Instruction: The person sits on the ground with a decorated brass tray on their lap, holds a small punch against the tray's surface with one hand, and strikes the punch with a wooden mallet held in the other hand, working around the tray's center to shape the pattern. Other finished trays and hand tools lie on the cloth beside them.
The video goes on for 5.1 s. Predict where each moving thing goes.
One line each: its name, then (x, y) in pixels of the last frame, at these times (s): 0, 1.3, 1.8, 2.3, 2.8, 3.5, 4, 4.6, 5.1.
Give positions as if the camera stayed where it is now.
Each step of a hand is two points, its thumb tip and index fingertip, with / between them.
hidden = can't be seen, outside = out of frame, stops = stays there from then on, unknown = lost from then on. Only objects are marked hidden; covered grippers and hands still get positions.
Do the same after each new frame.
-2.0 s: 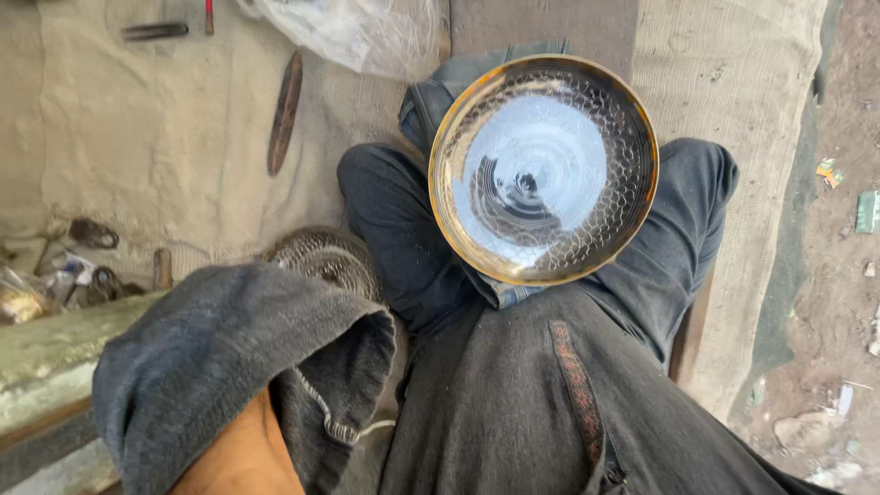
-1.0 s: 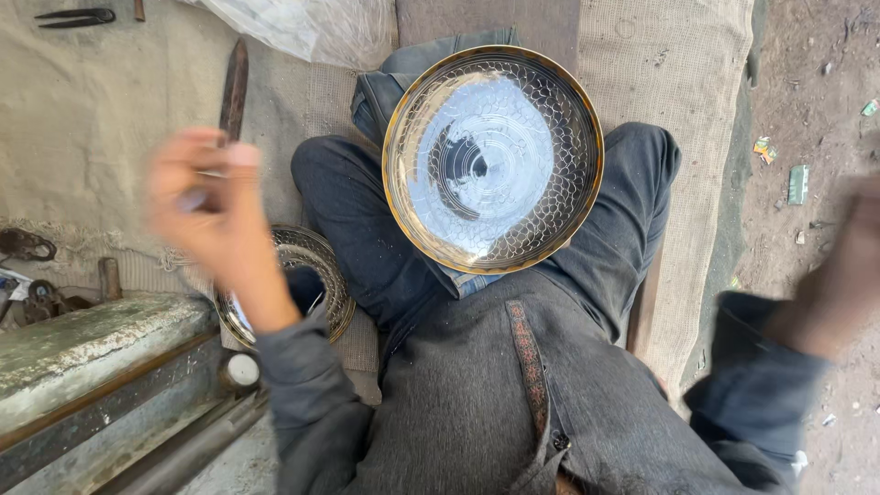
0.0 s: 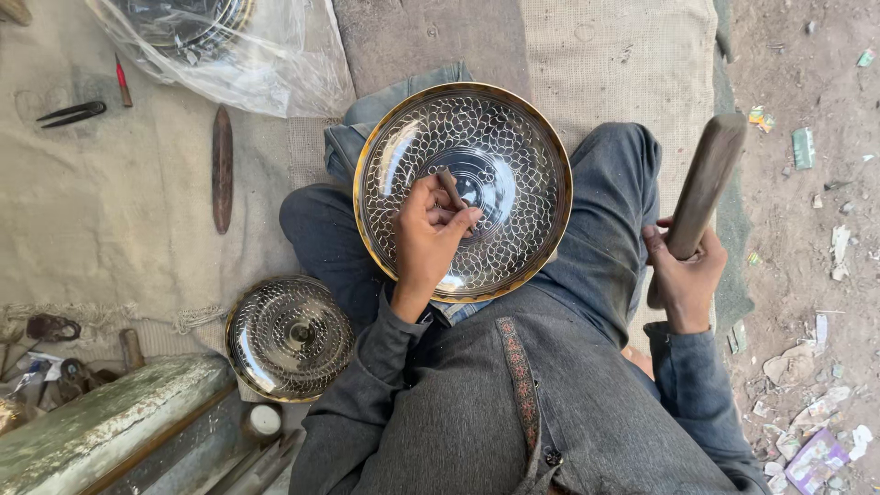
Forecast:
small metal punch: (452, 191) (462, 203) (475, 197) (505, 201) (526, 227) (512, 204) (497, 193) (470, 196) (463, 201)
wooden mallet stick: (701, 193) (601, 179) (648, 188) (627, 225) (601, 267) (601, 239) (619, 198) (634, 182) (634, 181)
left hand: (475, 207)/(457, 180) (482, 215)/(463, 190) (489, 213)/(477, 186) (505, 224)/(513, 183) (510, 240)/(542, 216) (503, 223)/(526, 193) (499, 214)/(501, 177) (484, 213)/(471, 185) (482, 215)/(465, 191)
right hand: (644, 224)/(662, 216) (603, 212)/(589, 134) (594, 208)/(565, 150) (601, 266)/(629, 197) (609, 296)/(643, 248) (599, 272)/(629, 213) (606, 230)/(603, 166) (580, 208)/(552, 146) (582, 217)/(549, 145)

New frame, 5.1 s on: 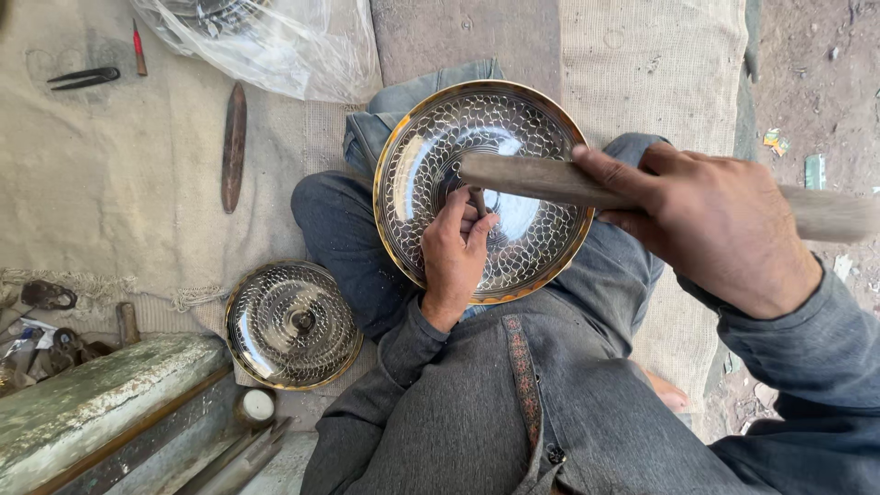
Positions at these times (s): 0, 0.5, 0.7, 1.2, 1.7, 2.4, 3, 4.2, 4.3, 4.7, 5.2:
small metal punch: (478, 201) (518, 209) (524, 220) (533, 244) (529, 218) (515, 204) (466, 204) (437, 230) (455, 211) (493, 192) (508, 193)
wooden mallet stick: (660, 195) (639, 234) (631, 268) (601, 288) (602, 266) (621, 240) (653, 185) (592, 133) (597, 140) (615, 176) (664, 206)
left hand: (496, 216)/(482, 191) (512, 228)/(527, 191) (515, 236)/(542, 208) (517, 249)/(551, 236) (515, 235)/(546, 212) (510, 228)/(523, 196) (484, 215)/(469, 200) (462, 237)/(445, 223) (473, 220)/(459, 199) (508, 207)/(493, 174) (517, 211)/(510, 171)
right hand: (603, 227)/(577, 152) (613, 271)/(650, 204) (602, 303)/(634, 258) (600, 316)/(630, 280) (596, 297)/(630, 252) (601, 266)/(629, 208) (584, 201)/(549, 141) (589, 179)/(611, 123) (598, 186)/(621, 124) (608, 214)/(611, 136) (622, 223)/(606, 158)

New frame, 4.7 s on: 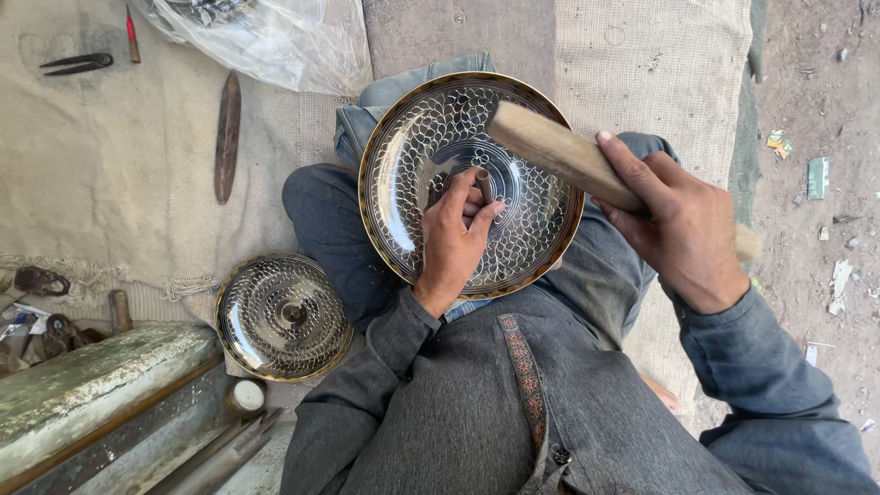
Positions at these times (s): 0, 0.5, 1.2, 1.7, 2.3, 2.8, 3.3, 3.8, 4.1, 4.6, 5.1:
small metal punch: (485, 188) (502, 190) (521, 204) (537, 220) (524, 203) (513, 194) (479, 193) (488, 194) (510, 201) (531, 232) (527, 214)
wooden mallet stick: (608, 176) (656, 208) (641, 237) (609, 268) (632, 249) (620, 215) (643, 194) (641, 203) (615, 231) (620, 278) (632, 263)
left hand: (500, 204)/(486, 171) (510, 209)/(504, 168) (521, 227)/(538, 190) (524, 234)/(557, 214) (517, 221)/(543, 188) (514, 216)/(525, 177) (496, 210)/(480, 186) (501, 211)/(493, 180) (510, 223)/(519, 183) (516, 245)/(549, 226) (512, 228)/(542, 205)
right hand: (600, 214)/(604, 135) (613, 224)/(598, 157) (612, 280)/(664, 218) (600, 302)/(638, 255) (603, 282)/(657, 232) (605, 258)/(618, 195) (591, 221)/(571, 156) (609, 234)/(597, 158) (611, 280)/(624, 213) (602, 306)/(646, 264) (597, 292)/(650, 247)

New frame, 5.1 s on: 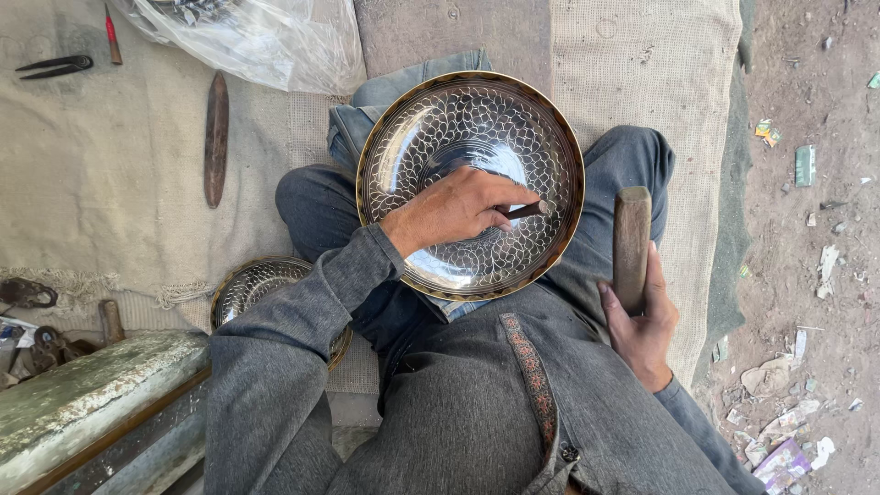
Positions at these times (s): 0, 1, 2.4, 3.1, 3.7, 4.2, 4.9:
small metal punch: (525, 210) (465, 195) (522, 240) (516, 214) (490, 193) (466, 196) (490, 200)
wooden mallet stick: (630, 256) (594, 166) (619, 284) (622, 246) (594, 178) (631, 183) (610, 201)
left hand: (510, 225)/(540, 201) (484, 209)/(469, 187) (508, 249)/(540, 234) (506, 229)/(533, 208) (496, 216)/(497, 179) (481, 213)/(469, 188) (491, 222)/(495, 186)
right hand: (596, 286)/(647, 239) (571, 205)/(546, 138) (593, 299)/(627, 266) (588, 290)/(625, 238) (593, 235)/(594, 161) (569, 211)/(539, 150) (595, 259)/(615, 181)

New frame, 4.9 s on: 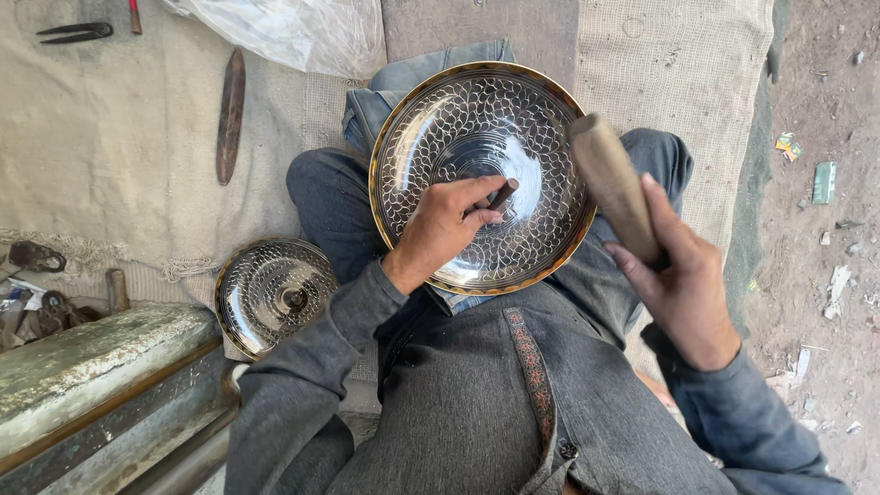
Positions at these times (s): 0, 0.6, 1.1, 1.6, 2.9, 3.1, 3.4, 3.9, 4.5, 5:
small metal punch: (502, 195) (520, 235) (521, 215) (522, 214) (482, 187) (493, 196) (512, 212) (514, 215) (473, 168) (460, 244)
wooden mallet stick: (624, 203) (620, 292) (601, 274) (593, 258) (625, 204) (612, 233) (616, 249) (603, 268) (617, 258) (622, 155)
left hand: (501, 218)/(508, 181) (508, 245)/(541, 234) (508, 232)/(537, 215) (508, 228)/(538, 212) (490, 207)/(483, 176) (494, 215)/(501, 180) (500, 231)/(529, 205) (499, 227)/(528, 210) (479, 190)/(496, 163) (480, 252)/(472, 227)
right hand: (604, 262)/(631, 184) (592, 310)/(622, 270) (586, 301)/(627, 262) (588, 289)/(631, 240) (592, 232)/(585, 156) (593, 257)/(607, 181) (577, 287)/(624, 231) (586, 296)/(633, 255) (586, 289)/(637, 239) (581, 193)/(630, 140)

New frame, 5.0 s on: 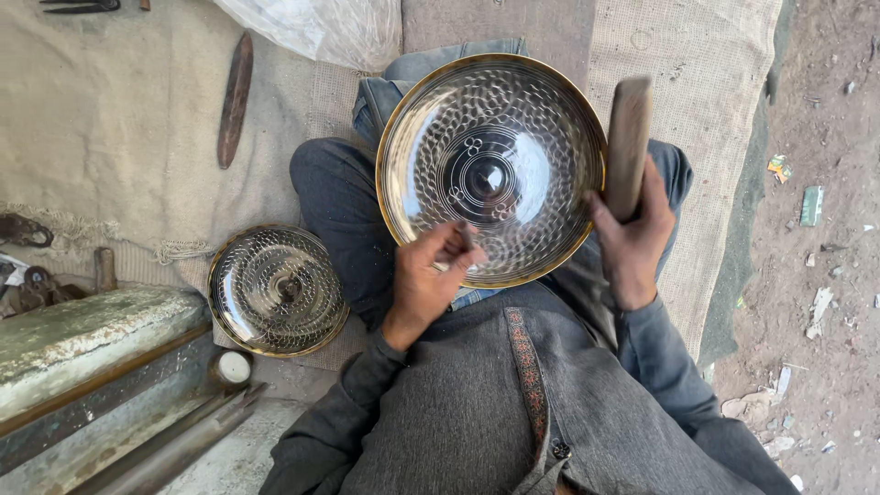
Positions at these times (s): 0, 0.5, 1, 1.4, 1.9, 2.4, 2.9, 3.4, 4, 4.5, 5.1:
small metal punch: (462, 241) (540, 139) (559, 157) (549, 134) (507, 127) (515, 128) (536, 131) (566, 163) (566, 177) (544, 147) (508, 141)
wooden mallet stick: (626, 162) (661, 217) (634, 218) (648, 164) (694, 122) (691, 125) (696, 170) (645, 221) (651, 254) (651, 187) (691, 166)
left hand: (481, 250)/(474, 225) (536, 162)/(553, 126) (543, 170)/(576, 148) (543, 161)/(562, 120) (525, 148)/(509, 119) (528, 149)/(518, 116) (540, 157)/(542, 114) (550, 181)/(580, 155) (548, 187)/(584, 170) (539, 169)/(554, 128) (524, 160)/(511, 137)
right hand: (584, 197)/(634, 148) (623, 229)/(679, 182) (622, 242)/(668, 196) (630, 209)/(654, 145) (618, 130)/(599, 65) (628, 128)/(611, 68) (649, 184)/(662, 111) (615, 262)/(661, 211) (611, 277)/(676, 242) (634, 207)/(659, 140) (614, 171)/(601, 100)

